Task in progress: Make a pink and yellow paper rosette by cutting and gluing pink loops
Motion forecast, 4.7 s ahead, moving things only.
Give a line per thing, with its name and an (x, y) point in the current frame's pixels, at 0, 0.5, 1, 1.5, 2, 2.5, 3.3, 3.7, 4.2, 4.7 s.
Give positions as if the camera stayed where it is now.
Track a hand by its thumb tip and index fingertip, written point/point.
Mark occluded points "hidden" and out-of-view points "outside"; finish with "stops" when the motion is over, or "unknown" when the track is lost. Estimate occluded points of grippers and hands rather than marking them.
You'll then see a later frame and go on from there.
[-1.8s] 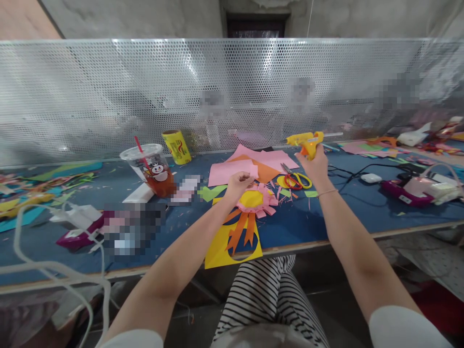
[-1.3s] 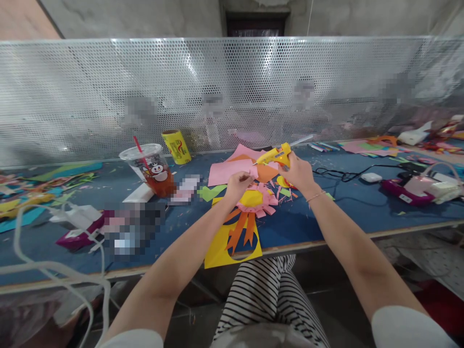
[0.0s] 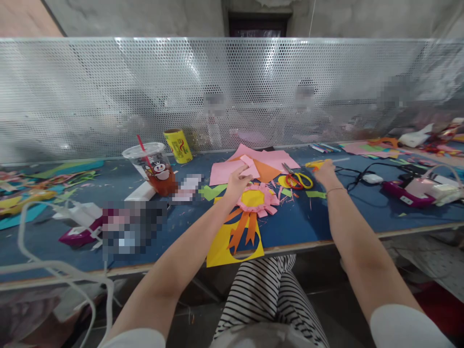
small pink paper loop: (247, 162) (260, 165) (271, 164) (271, 169) (274, 161) (288, 153) (292, 149) (261, 171) (260, 173) (257, 175)
pink and yellow paper rosette with orange tails: (252, 198) (252, 198) (252, 198) (254, 200) (259, 194) (266, 183) (248, 166) (247, 166) (249, 168) (251, 174)
left hand: (254, 176)/(250, 166) (265, 188)/(264, 171) (252, 183)/(249, 176) (246, 192)/(246, 180) (252, 182)/(251, 165) (248, 171)/(249, 163) (241, 174)/(250, 173) (244, 175)/(251, 174) (249, 178)/(252, 177) (248, 178)/(252, 175)

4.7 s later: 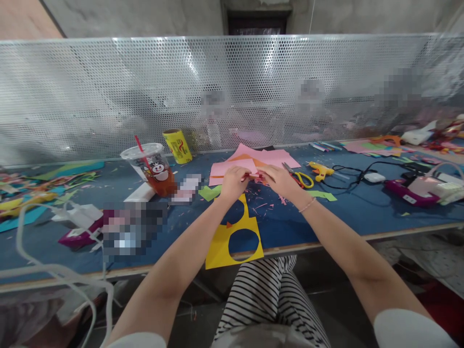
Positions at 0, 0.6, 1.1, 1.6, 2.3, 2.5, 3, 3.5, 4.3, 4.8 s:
pink and yellow paper rosette with orange tails: (249, 174) (252, 176) (251, 175) (247, 163) (247, 164) (248, 164) (246, 165) (245, 165) (260, 174) (261, 178)
left hand: (248, 178)/(251, 175) (253, 179)/(254, 175) (250, 177)/(253, 177) (249, 176)/(252, 178) (249, 177)/(254, 178) (250, 179)/(254, 180) (249, 179)/(255, 179) (250, 179)/(255, 179) (252, 170)/(247, 171) (250, 171)/(245, 160)
right hand: (265, 175)/(255, 170) (268, 171)/(261, 169) (269, 174)/(262, 170) (262, 185)/(255, 172) (264, 183)/(255, 175) (264, 183)/(255, 172) (263, 182)/(255, 174) (263, 183)/(256, 175) (268, 173)/(279, 150) (270, 169)/(273, 157)

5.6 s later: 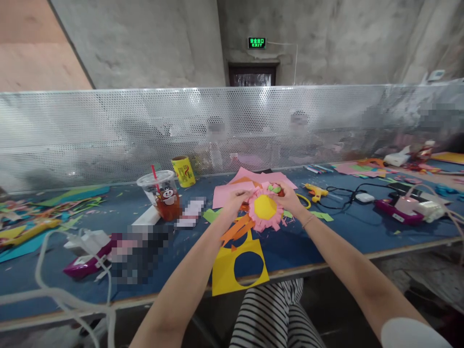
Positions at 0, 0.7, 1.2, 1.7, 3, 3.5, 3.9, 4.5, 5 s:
pink and yellow paper rosette with orange tails: (265, 207) (267, 202) (273, 211) (267, 204) (271, 196) (274, 196) (275, 195) (274, 194) (271, 199)
left hand: (253, 192)/(251, 197) (252, 192)/(253, 196) (254, 196)/(256, 201) (255, 199)/(258, 197) (255, 194)/(253, 197) (256, 198)/(253, 198) (259, 200)/(255, 200) (259, 204)/(255, 198) (252, 194)/(255, 196)
right hand: (270, 196)/(271, 184) (273, 192)/(275, 179) (273, 198)/(269, 188) (277, 191)/(273, 187) (282, 186)/(286, 180) (284, 185)/(289, 178) (284, 184)/(290, 178) (285, 184)/(290, 178) (281, 188)/(285, 180)

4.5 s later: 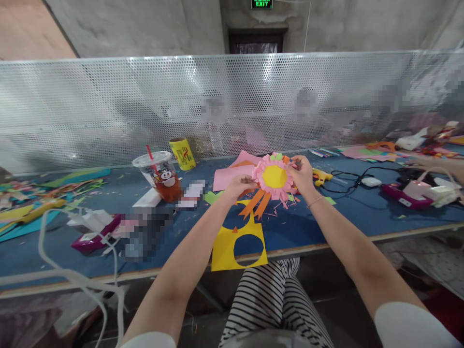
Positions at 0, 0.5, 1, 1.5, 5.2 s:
pink and yellow paper rosette with orange tails: (275, 177) (272, 182) (268, 180) (262, 197) (263, 197)
left hand: (259, 186)/(255, 181) (252, 176)/(255, 179) (255, 179)/(255, 177) (238, 183)/(235, 184) unknown
right hand: (287, 166)/(292, 160) (282, 170)/(287, 163) (287, 163)/(283, 168) (275, 191)/(273, 182) (279, 175)/(282, 170)

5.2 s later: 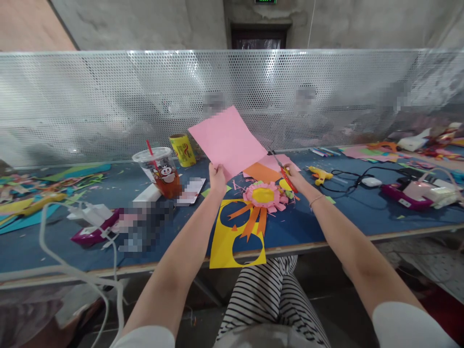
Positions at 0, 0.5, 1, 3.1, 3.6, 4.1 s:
large pink paper sheet: hidden (221, 134) (230, 134) (234, 134) (235, 136) (239, 141)
right hand: (279, 173)/(282, 169) (274, 177)/(276, 173) stops

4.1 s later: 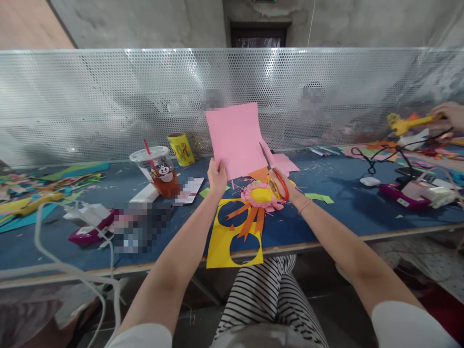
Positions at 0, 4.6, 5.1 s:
large pink paper sheet: (237, 140) (262, 157) (261, 158)
left hand: (224, 161)/(223, 159) (244, 169)/(244, 165) (244, 171)/(246, 166)

